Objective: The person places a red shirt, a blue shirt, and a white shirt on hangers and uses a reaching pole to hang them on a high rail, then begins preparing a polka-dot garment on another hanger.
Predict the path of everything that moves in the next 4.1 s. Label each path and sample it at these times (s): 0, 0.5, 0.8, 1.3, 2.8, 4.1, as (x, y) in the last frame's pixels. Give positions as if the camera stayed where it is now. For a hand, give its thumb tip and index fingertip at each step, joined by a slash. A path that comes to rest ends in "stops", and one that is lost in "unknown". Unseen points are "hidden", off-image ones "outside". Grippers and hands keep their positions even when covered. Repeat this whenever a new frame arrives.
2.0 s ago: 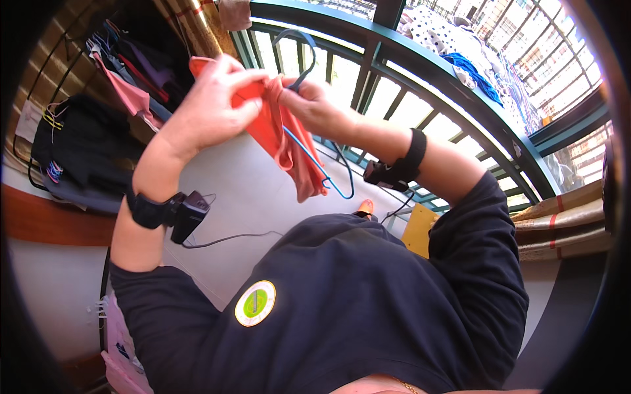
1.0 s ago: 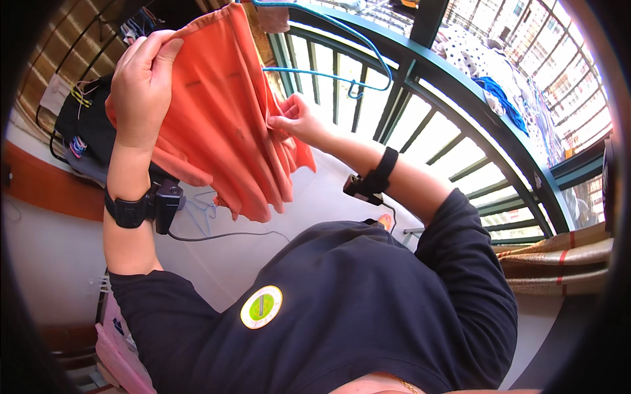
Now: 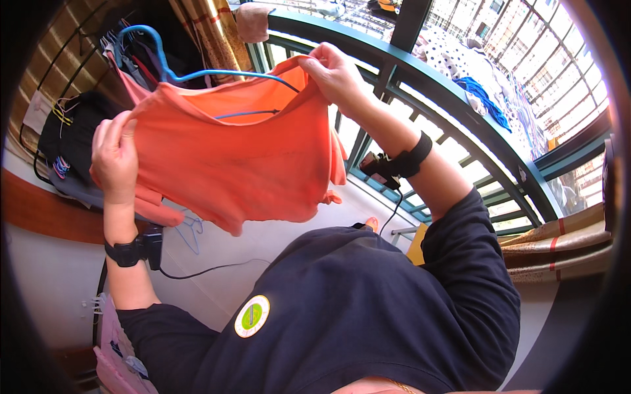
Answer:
red shirt: (237, 158) (234, 147) (244, 153) (256, 174) (283, 153) (312, 163)
blue hanger: (177, 79) (141, 86) (138, 97) (164, 101) (322, 60) (316, 70)
left hand: (131, 117)/(126, 110) (121, 134)/(124, 128) (120, 142)/(123, 134) (142, 139)/(144, 134) (144, 136)/(157, 133) (244, 104)/(244, 92)
right hand: (298, 59)/(306, 64) (306, 75)/(323, 49) (322, 63)/(312, 55) (323, 87)/(319, 90) (387, 77)/(382, 68) (383, 96)/(384, 92)

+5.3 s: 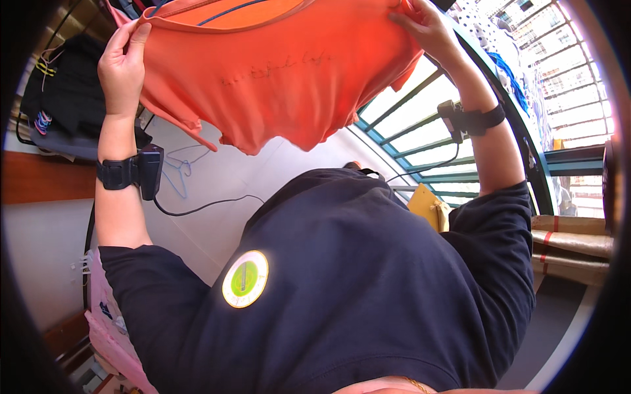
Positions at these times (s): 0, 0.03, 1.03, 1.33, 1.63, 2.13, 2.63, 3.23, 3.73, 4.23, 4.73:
red shirt: (276, 74) (276, 72) outside outside outside outside outside (270, 9) (287, 25) (319, 29) outside
blue hanger: (229, 12) (227, 11) outside outside outside outside outside outside outside outside hidden
metal reaching pole: hidden hidden hidden outside outside (207, 10) (196, 5) (257, 43) (269, 68) (291, 70) (378, 74)
left hand: (146, 24)/(144, 18) (146, 24)/(144, 18) outside outside outside outside outside (266, 1)/(283, 6) (308, 15)/(317, 22) (362, 16)/(371, 16) unknown
right hand: (393, 13)/(406, 17) (392, 11)/(404, 16) (323, 2)/outside outside outside outside outside outside outside outside/(444, 1) unknown

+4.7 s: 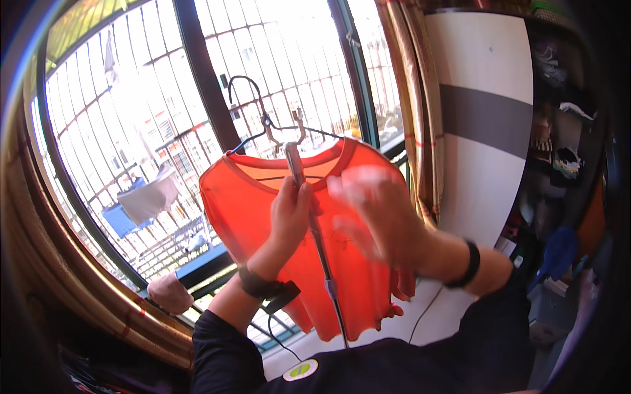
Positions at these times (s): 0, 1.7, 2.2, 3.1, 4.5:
red shirt: (306, 251) (305, 68) (260, 71) (265, 84) (296, 132)
blue hanger: (268, 124) outside outside hidden hidden
metal reaching pole: (327, 276) (304, 52) (287, 51) (272, 80) (194, 304)
left hand: (308, 183)/(307, 186) (329, 135)/(335, 140) (311, 115)/(320, 122) (305, 149)/(309, 153) (245, 333)/(242, 331)
right hand: (344, 220)/(341, 187) (303, 68)/(307, 71) (286, 66)/(290, 68) (277, 94)/(279, 98) (217, 280)/(210, 278)

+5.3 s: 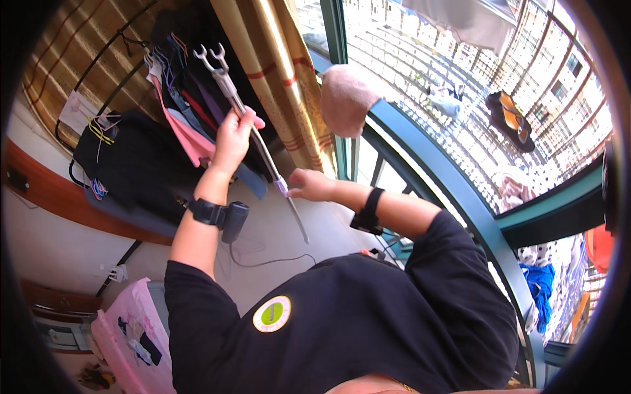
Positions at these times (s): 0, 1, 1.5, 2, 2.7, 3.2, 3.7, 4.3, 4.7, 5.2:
metal reaching pole: (276, 177) (290, 128) (289, 172) hidden hidden hidden hidden hidden hidden hidden
blue shirt: (539, 291) (539, 291) (539, 291) (539, 291) (541, 301) hidden (476, 369) (361, 356) (339, 323) (322, 373)
left hand: (251, 110)/(255, 114) (306, 100)/(298, 98) (295, 147)/(292, 147) (467, 284)/(470, 282) (536, 299)/(542, 284) unknown
right hand: (287, 197)/(293, 183) (376, 232)/(378, 233) (386, 257)/(389, 254) (436, 359)/(437, 354) (472, 380)/(472, 376) (521, 343)/(515, 333) (459, 367)/(455, 355) (489, 294)/(471, 307) (503, 254)/(484, 255) (348, 336)/(359, 315)

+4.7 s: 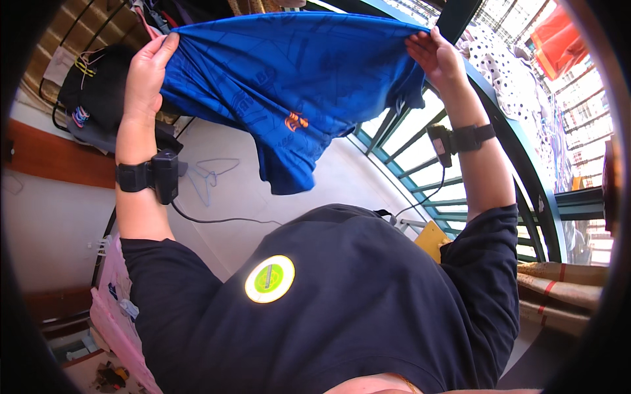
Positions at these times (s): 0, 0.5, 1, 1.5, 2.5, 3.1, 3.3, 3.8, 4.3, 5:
blue shirt: (291, 84) (270, 81) (268, 99) (297, 84) (359, 115) (376, 82) (366, 65) (345, 132) (356, 111) (375, 103)
left hand: (174, 35)/(184, 35) outside (172, 8)/(181, 9) (171, 40)/(178, 41) (301, 79)/(309, 81) (300, 118)/(336, 109) (283, 80)/(308, 66) (320, 60)/(330, 65) (353, 22)/(374, 15) (313, 39)/(324, 40)
right hand: (434, 29)/(417, 33) (310, 129)/(319, 118) (376, 68)/(376, 74) (403, 90)/(415, 88) (376, 22)/(372, 27) (419, 12)/(408, 13) outside (337, 112)/(360, 96) (375, 128)/(380, 122) (453, 97)/(444, 97)

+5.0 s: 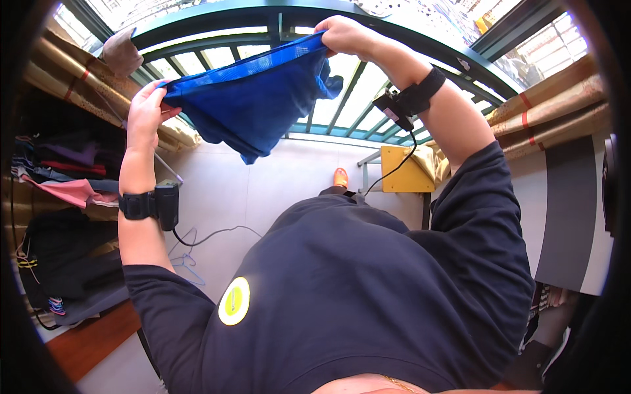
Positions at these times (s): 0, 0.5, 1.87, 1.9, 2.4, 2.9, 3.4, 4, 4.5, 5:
blue shirt: (254, 98) (298, 76) (284, 51) (282, 57) (246, 111) (261, 114) (236, 89) (203, 141) (242, 128) (247, 112)
blue hanger: hidden hidden (522, 18) (521, 22) (406, 75) (273, 67) (247, 22) (86, 105) (152, 117) (114, 147)
left hand: (162, 89)/(172, 81) (207, 23)/(215, 12) (238, 19)/(244, 13) (243, 15)/(249, 11) (219, 56)/(217, 56) (245, 69)/(246, 64) (191, 60)/(182, 55) (71, 167)/(75, 162) (119, 164)/(118, 167) (109, 196)/(113, 192)
right hand: (318, 38)/(311, 44) outside outside (514, 6)/(503, 7) (389, 75)/(390, 93) (252, 73)/(249, 79) (301, 46)/(307, 24) (288, 89)/(289, 80) (263, 59)/(263, 57) (305, 38)/(296, 60)

